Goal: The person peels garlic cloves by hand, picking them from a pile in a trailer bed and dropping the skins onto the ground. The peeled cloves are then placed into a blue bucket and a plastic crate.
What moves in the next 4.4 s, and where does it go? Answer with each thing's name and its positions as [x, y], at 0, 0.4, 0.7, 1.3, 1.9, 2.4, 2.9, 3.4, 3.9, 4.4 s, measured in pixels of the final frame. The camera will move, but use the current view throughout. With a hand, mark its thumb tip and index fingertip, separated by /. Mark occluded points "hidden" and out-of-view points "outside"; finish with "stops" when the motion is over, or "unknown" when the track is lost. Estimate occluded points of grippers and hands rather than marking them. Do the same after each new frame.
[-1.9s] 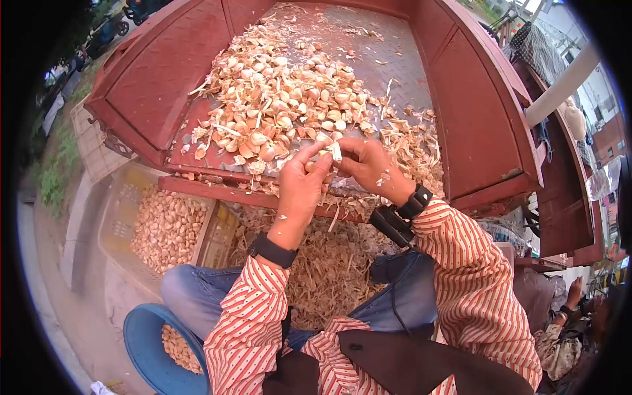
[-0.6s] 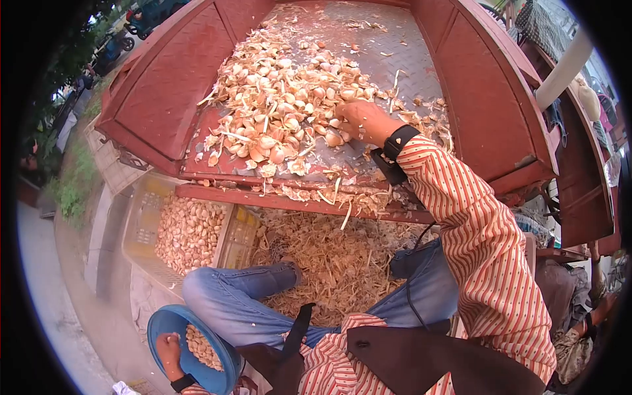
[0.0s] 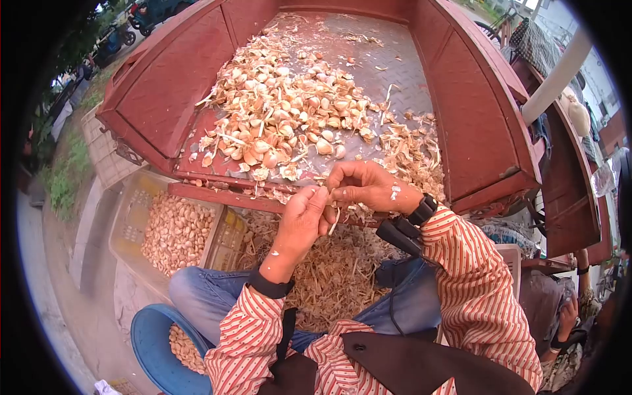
garlic clove: [325, 190] [305, 191] [193, 225] hidden hidden hidden hidden hidden hidden hidden
left hand: [323, 190]/[334, 201] [291, 179]/[308, 188] [178, 217]/[194, 217] [250, 194]/[262, 186] [266, 175]/[275, 166] [234, 206]/[247, 208] [207, 220]/[209, 213] [323, 149]/[332, 146] [326, 160]/[330, 152] [326, 172]/[344, 169]
right hand: [333, 197]/[334, 197] [351, 191]/[357, 185] [321, 137]/[319, 135] [308, 162]/[300, 153] [304, 144]/[300, 138] [329, 147]/[330, 145] [322, 147]/[320, 141] [338, 153]/[335, 145] [332, 162]/[336, 153] [338, 167]/[338, 162]

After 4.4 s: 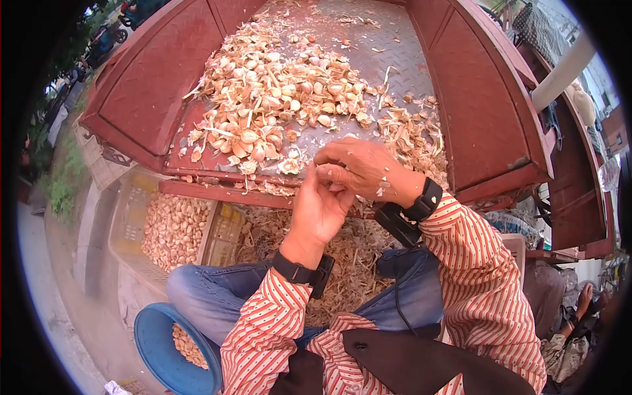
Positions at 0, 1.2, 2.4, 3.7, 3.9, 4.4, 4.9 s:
small garlic clove: hidden hidden hidden [297, 182] [305, 183] [311, 187] [274, 169]
left hand: [318, 163]/[339, 159] [342, 124]/[341, 121] [190, 219]/[184, 200] [288, 190]/[290, 176] [300, 189]/[299, 175] [306, 195]/[306, 184] [257, 186]/[258, 173]
right hand: [331, 158]/[332, 152] [388, 106]/[386, 111] [239, 136]/[239, 130] [308, 188]/[304, 179] [323, 197]/[315, 179] [320, 196]/[324, 182] [286, 167]/[293, 156]

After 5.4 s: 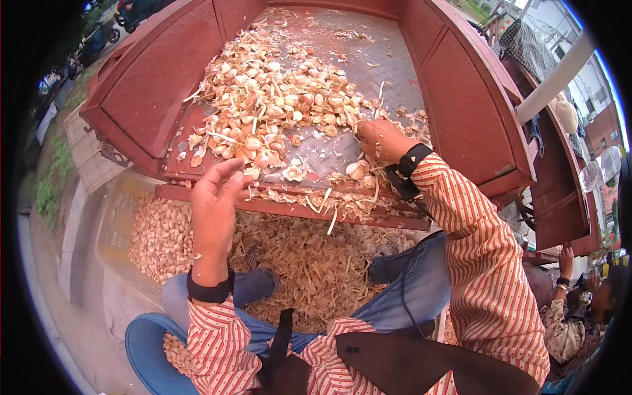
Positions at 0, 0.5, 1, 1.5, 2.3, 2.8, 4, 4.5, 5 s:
garlic clove: hidden hidden hidden [348, 163] [349, 150] [310, 185] hidden hidden hidden
plump garlic clove: [357, 171] [357, 171] [357, 171] [357, 171] [357, 171] hidden [326, 167] [324, 167] [328, 177]
left hand: [241, 174]/[242, 160] [351, 152]/[347, 145] [340, 171]/[344, 157] outside/[489, 389] [159, 203]/[154, 188] [305, 176]/[318, 169] outside [138, 218]/[131, 213] [316, 178]/[320, 179]
right hand: [362, 140]/[366, 136] [373, 157]/[378, 149] [364, 173]/[361, 164] [360, 160]/[357, 152] [351, 151]/[345, 146] [343, 170]/[336, 160] [327, 171]/[326, 163] [327, 172]/[330, 164] [330, 185]/[328, 174]

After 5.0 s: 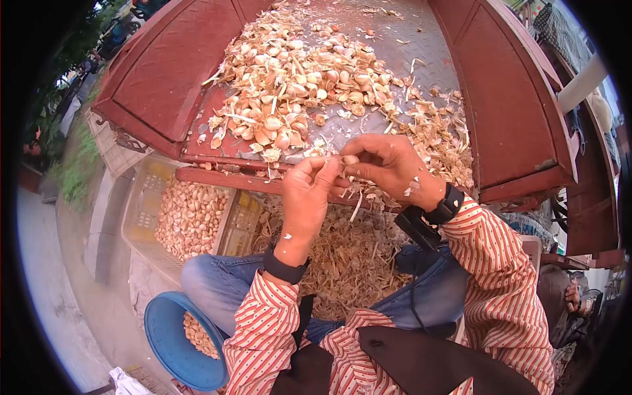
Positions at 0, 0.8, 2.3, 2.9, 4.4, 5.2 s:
garlic clove with loose skin: hidden hidden [325, 99] [360, 144] [326, 180] [333, 220]
garlic clove: hidden hidden hidden [384, 140] [374, 124] hidden
left hand: [336, 161]/[341, 162] outside [322, 99]/[323, 95] [354, 143]/[355, 133] [316, 184]/[329, 166] [328, 225]/[336, 209]
right hand: [350, 170]/[349, 157] [355, 156]/[350, 153] [536, 375]/[529, 382] [366, 152]/[368, 142] [374, 128]/[372, 135] outside

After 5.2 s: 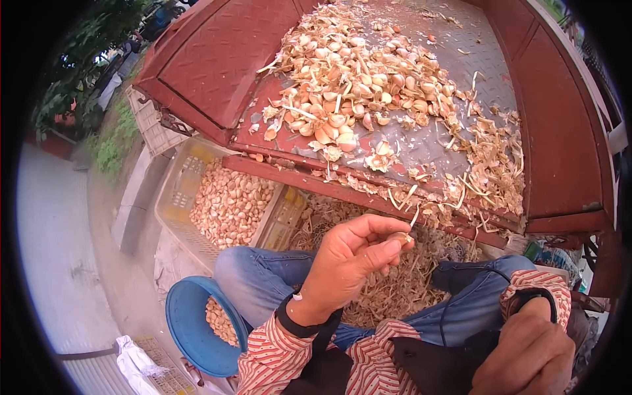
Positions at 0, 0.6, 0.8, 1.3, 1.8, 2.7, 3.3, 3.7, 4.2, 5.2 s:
garlic clove with loose skin: [400, 240] [266, 303] [240, 296] hidden hidden hidden hidden hidden hidden hidden
pale garlic clove: hidden hidden hidden hidden hidden [372, 186] [392, 187] [396, 198] [393, 221] hidden
left hand: [395, 245]/[404, 227] [258, 307]/[268, 291] [232, 300]/[241, 284] outside unknown
right hand: outside outside outside/[176, 393] [348, 148]/[343, 135] [401, 166]/[401, 158] [388, 192]/[392, 185] [399, 196]/[400, 182] [404, 208]/[402, 196] [422, 192]/[426, 178] [524, 379]/[537, 371]

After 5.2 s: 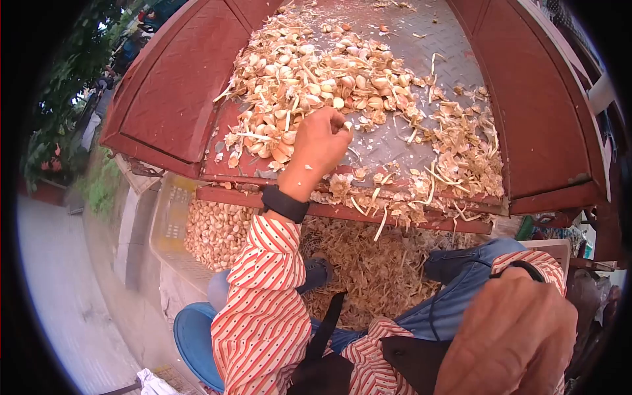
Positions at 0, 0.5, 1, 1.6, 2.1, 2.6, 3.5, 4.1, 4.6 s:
garlic clove: [347, 126] [372, 155] [358, 189] [236, 220] hidden hidden hidden hidden hidden
slender garlic clove: hidden [322, 132] [322, 132] [322, 132] [336, 166] [369, 188] [352, 200] hidden hidden
left hand: [344, 131]/[340, 125] [368, 165]/[371, 152] [347, 184]/[365, 181] [216, 204]/[229, 205] [325, 179]/[326, 157] [366, 199]/[369, 190] [342, 205]/[353, 196] [212, 201]/[209, 186] [387, 133]/[390, 125]
right hand: outside [378, 168]/[386, 163] [403, 147]/[408, 154] [337, 142]/[322, 134] [338, 176]/[336, 167] [376, 200]/[380, 190] [360, 205]/[356, 198] [380, 121]/[365, 101] [417, 153]/[417, 139]

